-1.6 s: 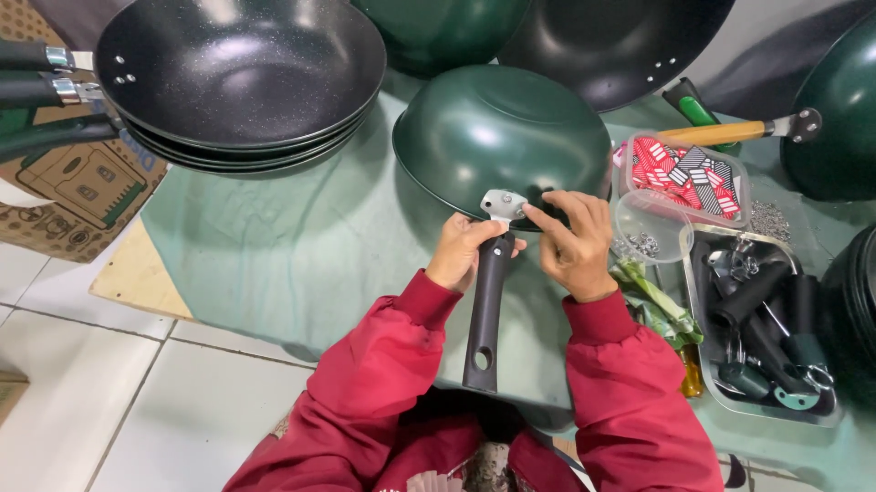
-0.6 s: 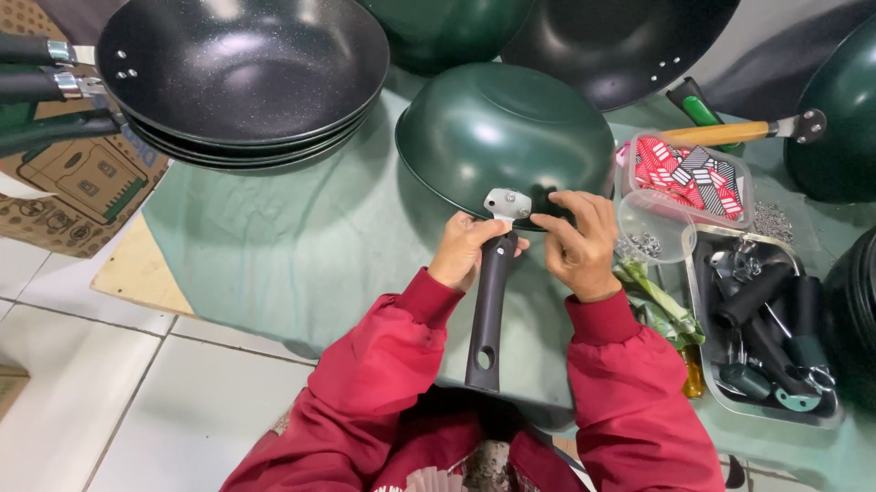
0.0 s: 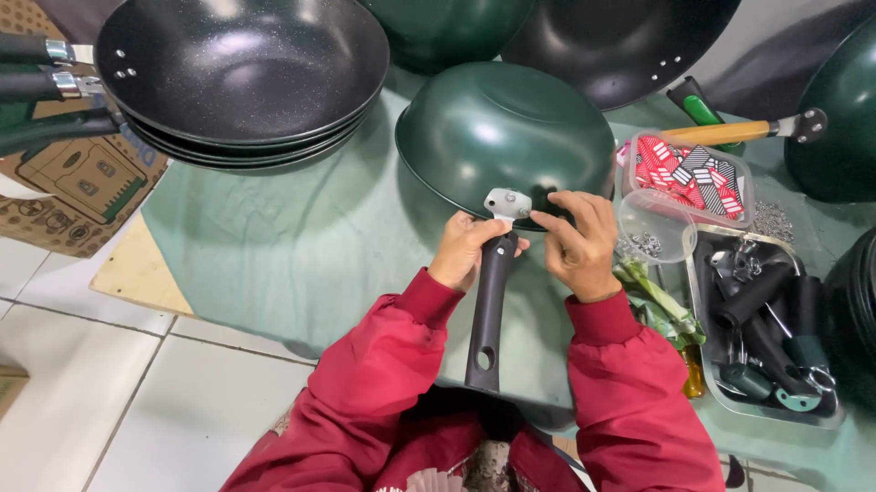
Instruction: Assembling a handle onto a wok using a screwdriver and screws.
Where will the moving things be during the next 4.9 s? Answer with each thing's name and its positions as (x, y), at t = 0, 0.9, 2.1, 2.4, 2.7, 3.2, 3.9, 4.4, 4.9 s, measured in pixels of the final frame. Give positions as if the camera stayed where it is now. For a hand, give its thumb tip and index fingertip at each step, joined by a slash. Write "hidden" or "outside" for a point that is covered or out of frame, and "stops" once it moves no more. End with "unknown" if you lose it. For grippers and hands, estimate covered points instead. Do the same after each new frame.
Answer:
right hand: (569, 219)/(531, 214) (567, 218)/(533, 214) (530, 213)/(528, 210) (529, 214)/(527, 211) (528, 215)/(526, 210) (526, 213)/(528, 212) (628, 232)/(632, 226) stops

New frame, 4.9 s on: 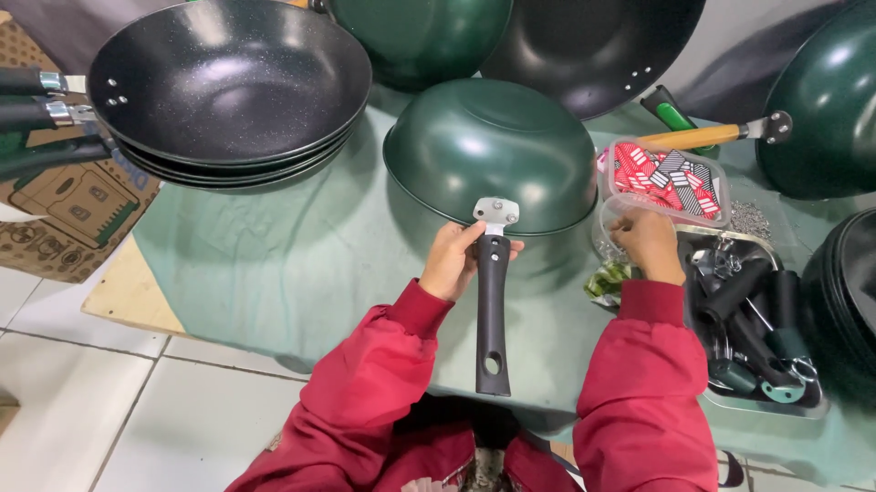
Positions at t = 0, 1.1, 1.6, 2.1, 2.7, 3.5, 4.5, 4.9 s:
left hand: (485, 227)/(494, 230) (482, 226)/(489, 218) (482, 219)/(492, 211) (478, 225)/(488, 215) (479, 215)/(481, 216) (484, 221)/(477, 217) (480, 224)/(477, 226) (481, 223)/(479, 224)
right hand: (613, 235)/(614, 228) (604, 241)/(604, 239) (609, 237)/(614, 232) (587, 228)/(584, 220) (492, 273)/(493, 257) (495, 250)/(490, 224) (499, 255)/(493, 243) (521, 282)/(512, 280)

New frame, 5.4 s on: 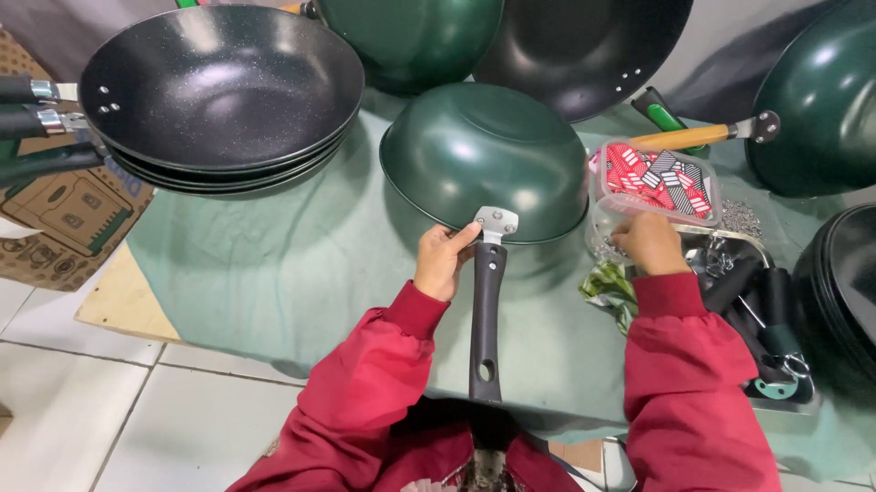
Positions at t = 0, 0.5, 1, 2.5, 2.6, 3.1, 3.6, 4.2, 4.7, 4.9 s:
black and green wok handle: (486, 310) (482, 306) (496, 307) (499, 309) stops
right hand: (609, 242)/(613, 236) (616, 231)/(620, 226) (611, 219)/(616, 214) (477, 215)/(484, 212) (476, 216)/(481, 214) (476, 223)/(491, 218) (482, 217)/(483, 216) (512, 213)/(495, 222) (523, 215)/(488, 214) (523, 216)/(499, 226)

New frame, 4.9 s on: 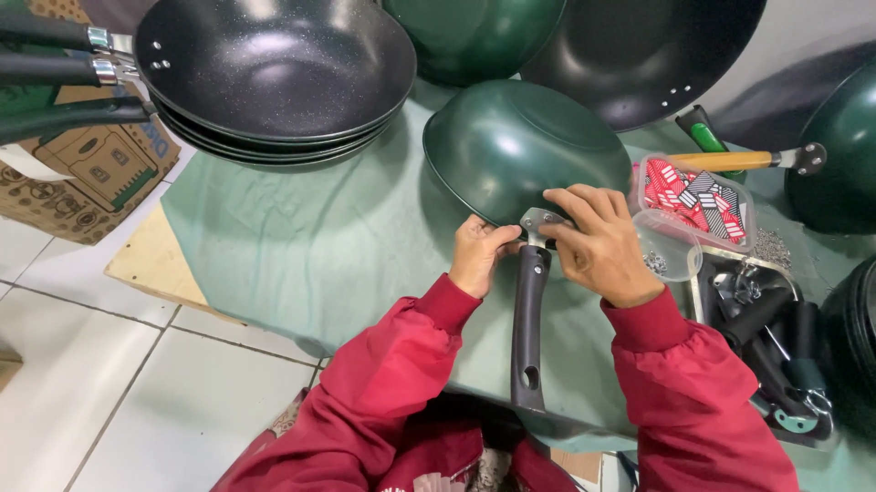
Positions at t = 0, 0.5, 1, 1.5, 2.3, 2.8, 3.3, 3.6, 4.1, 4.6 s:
right hand: (571, 222)/(545, 229) (555, 218)/(532, 217) (526, 219)/(537, 219) (524, 219)/(533, 222) (525, 220)/(532, 220) (528, 218)/(532, 220) (527, 220)/(531, 219) (524, 219)/(533, 220) (525, 219)/(531, 218) (529, 222)/(536, 213)

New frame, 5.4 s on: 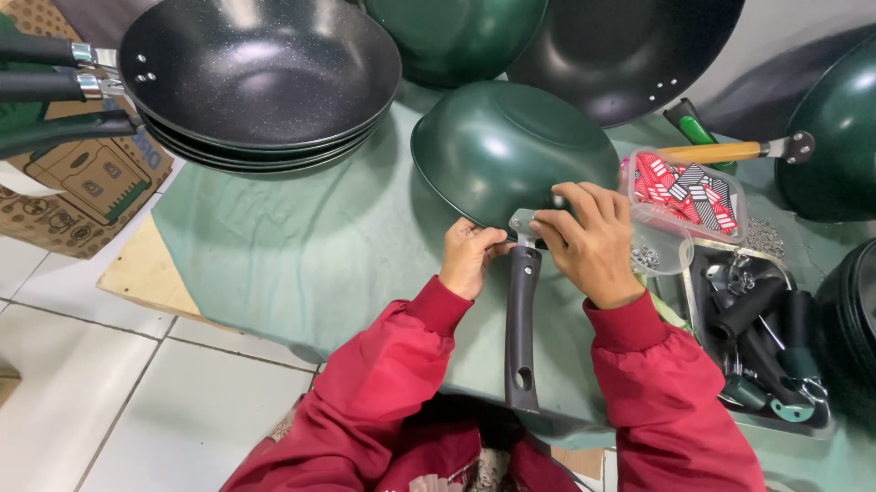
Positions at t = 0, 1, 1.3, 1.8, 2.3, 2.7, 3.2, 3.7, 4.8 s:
green wok with black interior: (515, 156) (512, 158) (512, 157) (512, 159) (513, 158) (512, 158) (512, 160) (513, 166) (540, 178)
black and green wok handle: (520, 317) (507, 318) (507, 317) (507, 317) (509, 319) (506, 321) (507, 321) (506, 319) (422, 297)
left hand: (502, 236)/(495, 218) (505, 239)/(493, 210) (506, 238)/(493, 210) (503, 238)/(493, 213) (505, 239)/(494, 210) (501, 241)/(491, 214) (501, 240)/(492, 215) (500, 239)/(491, 222) (430, 210)/(464, 167)
right hand: (535, 214)/(543, 214) (534, 215)/(540, 218) (531, 217)/(528, 220) (525, 214)/(529, 214) (542, 238)/(544, 233) (534, 237)/(543, 229) (539, 236)/(546, 236) (550, 268)/(539, 286) (556, 260)/(542, 258)

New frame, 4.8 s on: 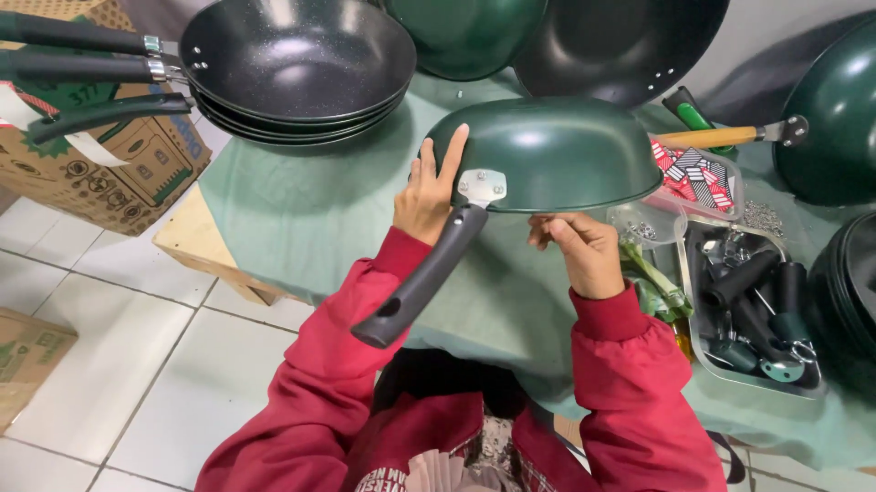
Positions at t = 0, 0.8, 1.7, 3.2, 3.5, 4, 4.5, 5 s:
green wok with black interior: (542, 154) (506, 142) (522, 180) (515, 179) (515, 179) (515, 179) (515, 179) (521, 183)
black and green wok handle: (431, 265) (289, 175) (339, 153) (331, 151) (331, 151) (331, 151) (331, 151) (339, 151)
yellow-handled screwdriver: (682, 336) (682, 336) (682, 336) (682, 336) (677, 348) (729, 415) (668, 273) (528, 144)
green patterned cloth: (654, 284) (654, 284) (654, 284) (640, 280) (640, 281) (638, 275) (637, 272) hidden
left hand: (437, 174)/(466, 128) (416, 214)/(414, 202) (444, 190)/(442, 200) (639, 313)/(657, 310) (639, 311)/(657, 310) (639, 296)/(661, 300) (488, 266)/(493, 285) (438, 167)/(432, 175)
right hand: (552, 220)/(540, 219) (598, 237)/(597, 218) (629, 244)/(628, 226) (670, 354)/(693, 343) (661, 372)/(683, 360) (758, 456)/(771, 435) (715, 306)/(718, 285) (563, 156)/(561, 143)

